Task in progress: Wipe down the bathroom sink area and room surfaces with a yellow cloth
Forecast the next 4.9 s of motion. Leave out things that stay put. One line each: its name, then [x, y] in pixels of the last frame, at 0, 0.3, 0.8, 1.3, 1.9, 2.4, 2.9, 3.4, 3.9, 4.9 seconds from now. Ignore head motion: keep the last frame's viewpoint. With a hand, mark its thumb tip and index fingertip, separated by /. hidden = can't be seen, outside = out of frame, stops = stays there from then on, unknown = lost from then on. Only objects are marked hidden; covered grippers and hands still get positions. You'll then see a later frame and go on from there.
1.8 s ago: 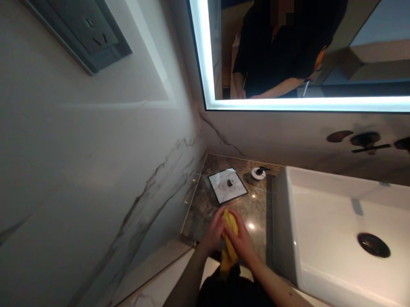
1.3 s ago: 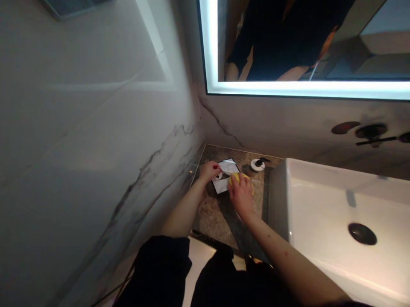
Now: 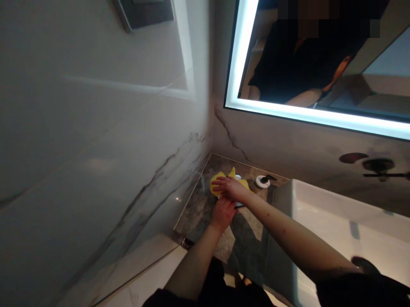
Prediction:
yellow cloth: [224, 182] [243, 184] [262, 225] [265, 222] stops
white tissue: hidden hidden [228, 187] [229, 181] [228, 185] [230, 181] [217, 183] [202, 185] [208, 174] [213, 187]
left hand: [236, 209]/[237, 202] [235, 210]/[237, 201] [222, 188]/[228, 185] [224, 186]/[222, 179] [221, 186]/[227, 182] [222, 181]/[228, 178] unknown
right hand: [222, 191]/[215, 190] [248, 191]/[241, 188] [252, 197]/[250, 190] [237, 186]/[234, 182] [241, 185]/[237, 180] [232, 190]/[226, 183] [233, 184]/[234, 173] [247, 187]/[245, 182] [252, 191]/[248, 190] [228, 192]/[227, 191]

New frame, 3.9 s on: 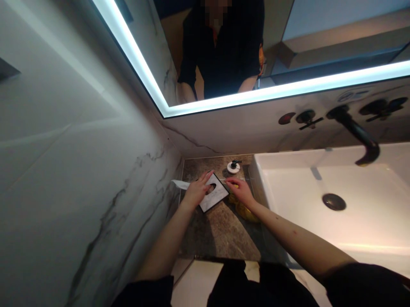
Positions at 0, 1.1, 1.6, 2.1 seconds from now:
yellow cloth: [245, 209] [245, 209] [245, 209] [238, 201]
white tissue: [183, 185] [192, 196] [214, 207] hidden
left hand: [208, 188]/[212, 188] [192, 187]/[194, 184] [213, 194]/[213, 187] [207, 182]/[207, 179]
right hand: [226, 183]/[224, 183] [209, 193]/[208, 192] [210, 196]/[208, 196] [237, 191]/[234, 185]

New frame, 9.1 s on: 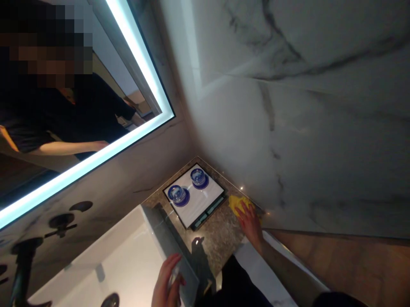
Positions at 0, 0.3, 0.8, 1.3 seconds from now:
yellow cloth: [239, 206] [232, 197] [197, 163] [245, 211]
white tissue: [177, 276] [187, 248] [196, 247] [181, 236]
left hand: [181, 271]/[179, 259] [190, 242]/[182, 236] [186, 222]/[185, 220] [186, 220]/[182, 215]
right hand: [240, 218]/[235, 209] [236, 201]/[230, 199] [195, 163]/[194, 165] [241, 207]/[239, 204]

